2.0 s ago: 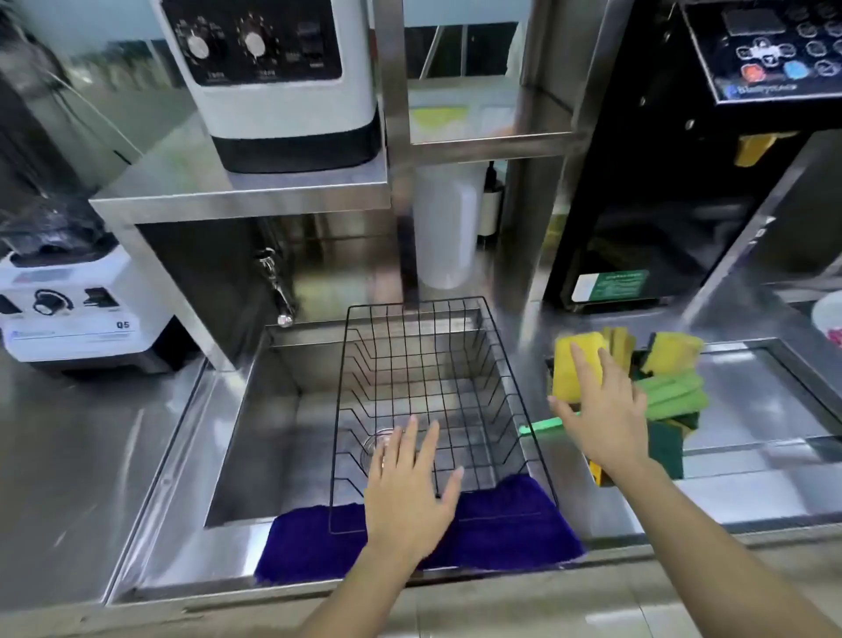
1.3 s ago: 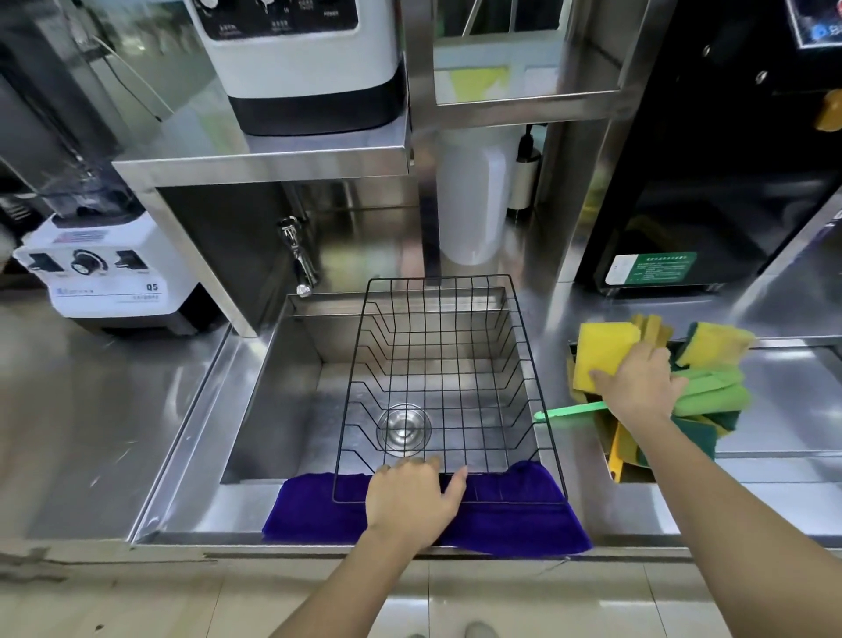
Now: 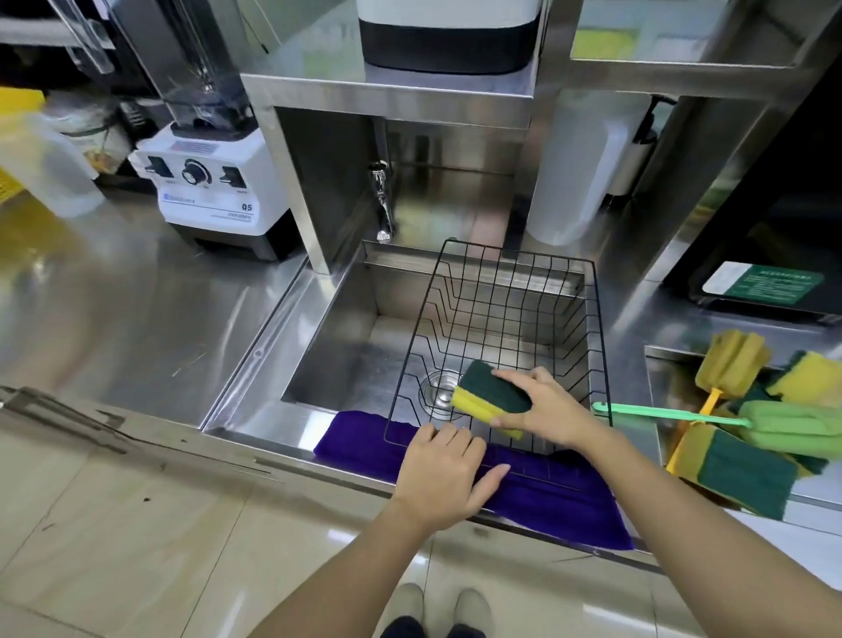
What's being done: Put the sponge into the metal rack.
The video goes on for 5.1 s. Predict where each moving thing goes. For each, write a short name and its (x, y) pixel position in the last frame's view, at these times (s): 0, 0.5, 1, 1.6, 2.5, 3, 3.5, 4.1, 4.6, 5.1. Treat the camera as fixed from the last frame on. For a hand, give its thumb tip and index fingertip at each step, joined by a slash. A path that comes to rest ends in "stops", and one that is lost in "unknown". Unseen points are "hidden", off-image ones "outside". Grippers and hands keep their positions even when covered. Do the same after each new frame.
yellow and dark green sponge: (491, 396) (456, 408) stops
yellow and green sponge: (737, 471) (737, 471) (737, 471) (727, 466) (663, 385) (497, 335) (468, 361) stops
yellow and green sponge: (808, 380) (808, 380) (808, 380) (808, 380) (808, 380) (808, 380) (808, 380) (808, 380) (808, 380) (810, 332)
left hand: (504, 454)/(469, 451) (500, 458)/(471, 444) (569, 494)/(542, 453) (592, 498)/(561, 476) (532, 481)/(512, 444) (482, 459)/(459, 435) (482, 455)/(460, 436) (539, 487)/(514, 446) (589, 496)/(564, 471) (588, 496)/(563, 472)
right hand: (489, 421)/(491, 368) (471, 418)/(456, 389) (542, 385)/(539, 363) (716, 479)/(711, 408) (646, 363)/(669, 315) (505, 331)/(511, 343) (481, 358)/(497, 349) (505, 358)/(515, 350) (717, 348)/(730, 341) (811, 380)/outside

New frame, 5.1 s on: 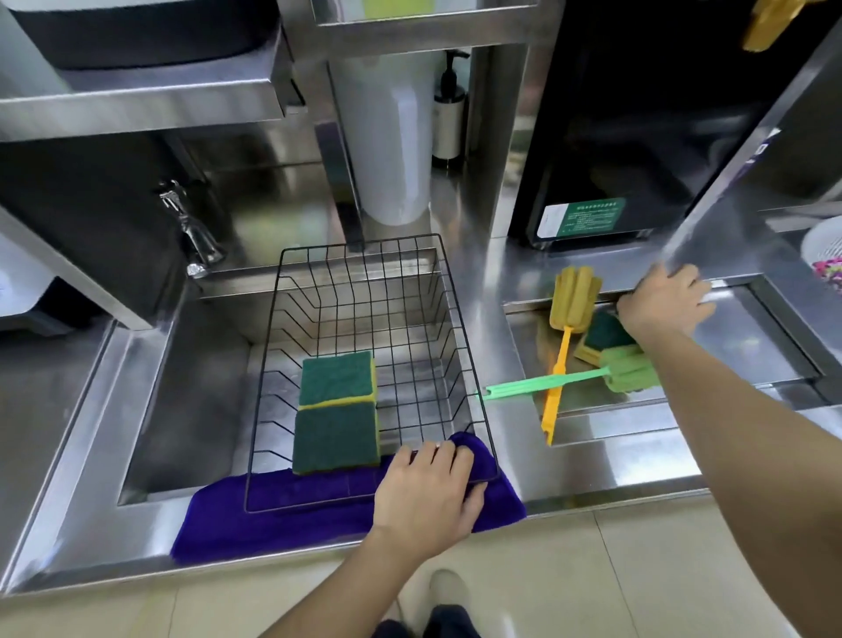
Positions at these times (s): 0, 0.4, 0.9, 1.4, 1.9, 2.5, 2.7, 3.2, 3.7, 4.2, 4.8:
yellow and green sponge: (626, 256) (612, 216) (406, 273) (346, 322) (347, 334) stops
yellow and green sponge: (604, 337) (604, 337) (604, 337) (604, 337) (604, 337) (604, 337) (604, 337) (628, 331) (534, 217) (368, 264) (333, 287)
left hand: (477, 480)/(453, 462) (477, 476)/(450, 455) (397, 464)/(362, 460) (395, 463)/(366, 456) (395, 463)/(370, 456) (481, 486)/(456, 455) (497, 484)/(471, 457) (495, 480)/(471, 458) (448, 467)/(419, 450) (405, 474)/(384, 462) (403, 470)/(388, 458)
right hand: (635, 298)/(660, 277) (618, 201)/(651, 189) (420, 264)/(422, 245) (360, 309)/(365, 305) (360, 324)/(374, 336) (508, 265)/(497, 264) (591, 292)/(590, 279) (611, 352)/(651, 318) (514, 246)/(564, 212) (365, 290)/(399, 246) (340, 304)/(359, 276)

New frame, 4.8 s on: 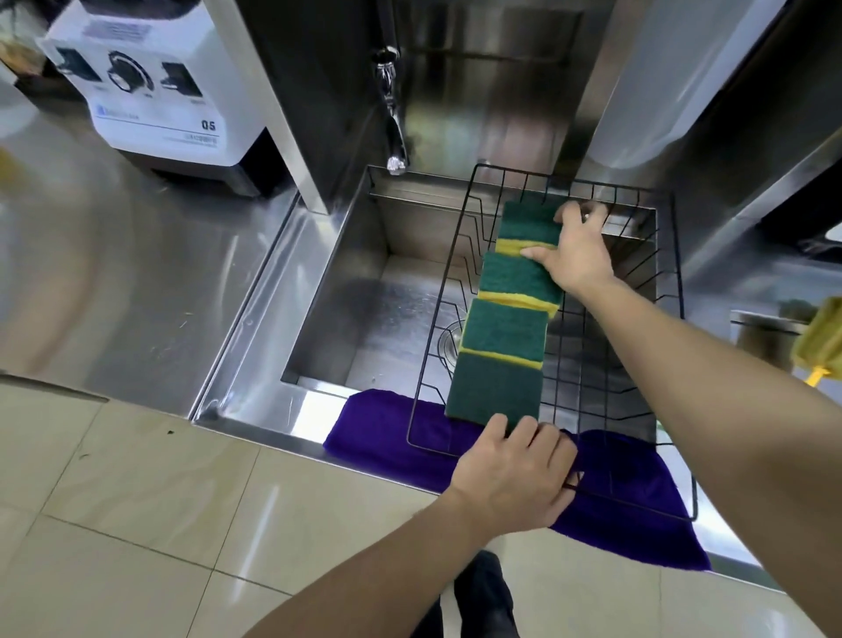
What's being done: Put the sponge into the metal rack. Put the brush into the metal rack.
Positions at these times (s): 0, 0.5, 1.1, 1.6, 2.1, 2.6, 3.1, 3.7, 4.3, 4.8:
yellow and green sponge: (529, 226) (516, 239) (523, 242) stops
yellow sponge brush with orange handle: (816, 374) (816, 374) (816, 374) (816, 374) (810, 386) outside (582, 313) (566, 328) stops
left hand: (568, 461)/(550, 440) (567, 456)/(549, 443) (572, 465)/(551, 447) (621, 505)/(609, 464) (632, 498)/(602, 464) (631, 497)/(599, 465) (597, 492)/(581, 456) (603, 502)/(586, 464) (671, 502)/(654, 455) (668, 502)/(644, 449)
right hand: (525, 247)/(555, 220) (534, 255)/(538, 237) (559, 272)/(568, 242) (821, 345)/(801, 340) (766, 415)/(780, 416) outside (564, 335)/(573, 344) (550, 344)/(565, 357) (743, 395)/(749, 393) (771, 444)/(786, 458)

